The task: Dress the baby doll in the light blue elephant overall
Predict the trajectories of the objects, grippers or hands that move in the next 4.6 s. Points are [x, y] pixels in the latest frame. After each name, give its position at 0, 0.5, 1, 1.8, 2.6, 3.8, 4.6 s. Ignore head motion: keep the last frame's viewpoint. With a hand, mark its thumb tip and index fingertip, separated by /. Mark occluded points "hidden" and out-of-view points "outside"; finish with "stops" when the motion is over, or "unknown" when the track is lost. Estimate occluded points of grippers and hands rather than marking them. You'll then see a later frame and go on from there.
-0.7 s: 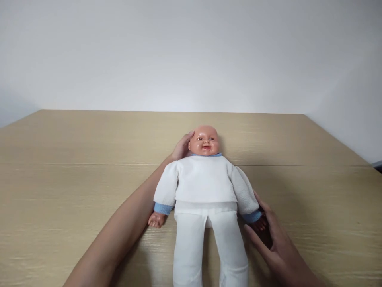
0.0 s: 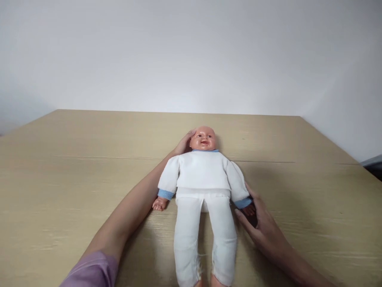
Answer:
baby doll in white outfit: [203, 191] [203, 190] [201, 210] stops
light blue elephant overall: hidden hidden outside outside hidden [228, 247] hidden
left hand: [197, 130]/[206, 134] [188, 135]/[194, 133] [156, 190]/[156, 182] outside unknown
right hand: [238, 209]/[243, 186] [237, 206]/[242, 182] outside/[301, 276] outside unknown

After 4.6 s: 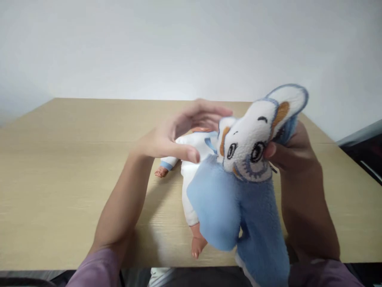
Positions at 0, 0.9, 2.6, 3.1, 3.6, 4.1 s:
light blue elephant overall: [248, 183] [206, 170] [219, 155] [216, 176] [213, 235] [207, 216]
left hand: [203, 171]/[228, 119] [211, 162]/[214, 145] unknown
right hand: [254, 148]/[250, 139] [233, 194]/[218, 175] [241, 188]/[219, 162] [224, 203]/[207, 157] [216, 242]/[210, 218] [211, 218]/[208, 208]

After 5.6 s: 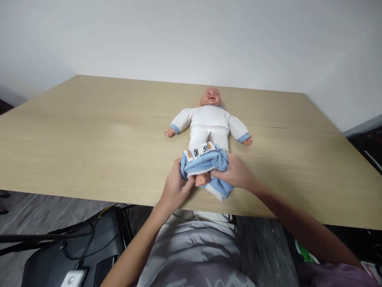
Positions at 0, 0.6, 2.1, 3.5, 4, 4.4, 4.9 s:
light blue elephant overall: [206, 165] [208, 162] [217, 165] [225, 165] [225, 162] [223, 162] [223, 174]
left hand: [193, 174]/[189, 163] [189, 163]/[189, 153] [225, 157]/[221, 153] [217, 175]/[226, 166] [227, 160]/[229, 158] [228, 169]/[225, 163] [228, 177]/[231, 171]
right hand: [212, 172]/[211, 166] [219, 163]/[213, 150] [229, 173]/[223, 167] [241, 159]/[232, 160] [253, 174]/[241, 170] [239, 163]/[229, 155] [231, 177]/[232, 170]

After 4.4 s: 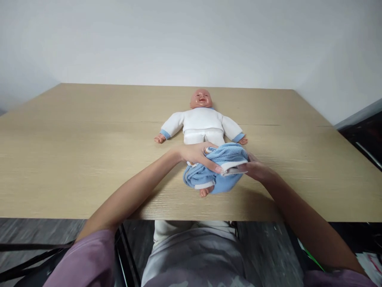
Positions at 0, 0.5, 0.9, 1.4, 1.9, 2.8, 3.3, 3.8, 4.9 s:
light blue elephant overall: [218, 167] [219, 180] [221, 188] [223, 187] [222, 186] [214, 170] [208, 169] [209, 172] [203, 154]
left hand: [222, 176]/[220, 168] [224, 184]/[226, 175] [223, 185]/[223, 170] [218, 185]/[220, 166] [216, 185]/[217, 165] [209, 186]/[207, 162] [192, 166]/[186, 162] [188, 164]/[190, 162] [189, 139]/[192, 138]
right hand: [234, 168]/[223, 159] [228, 182]/[228, 174] [232, 189]/[230, 181] [231, 188]/[228, 184] [229, 187]/[228, 178] [229, 180]/[226, 167] [226, 150]/[225, 152] [226, 150]/[223, 159] unknown

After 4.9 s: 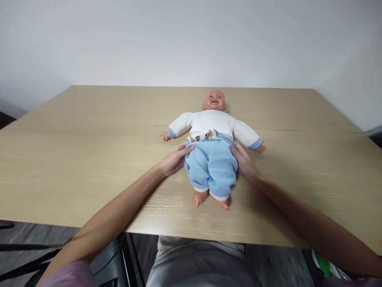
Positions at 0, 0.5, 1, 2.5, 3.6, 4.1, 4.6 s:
baby doll in white outfit: [211, 141] [211, 141] [209, 140] [207, 148] stops
light blue elephant overall: [211, 163] [212, 153] [208, 153] [207, 157] [207, 159] [206, 159] hidden
left hand: [197, 146]/[200, 145] [201, 128]/[196, 128] [187, 135]/[193, 135] [189, 129]/[188, 136] [181, 131]/[183, 129] [183, 135]/[185, 133] unknown

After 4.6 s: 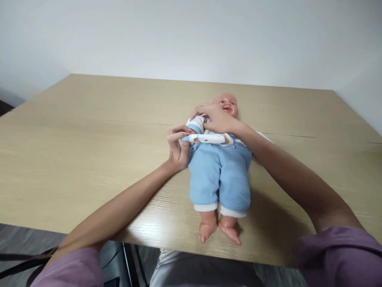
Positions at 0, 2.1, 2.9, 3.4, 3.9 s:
right hand: [205, 125]/[192, 121] [216, 122]/[215, 122] [216, 120]/[216, 121] [224, 127]/[228, 124] [272, 165]/[272, 151]

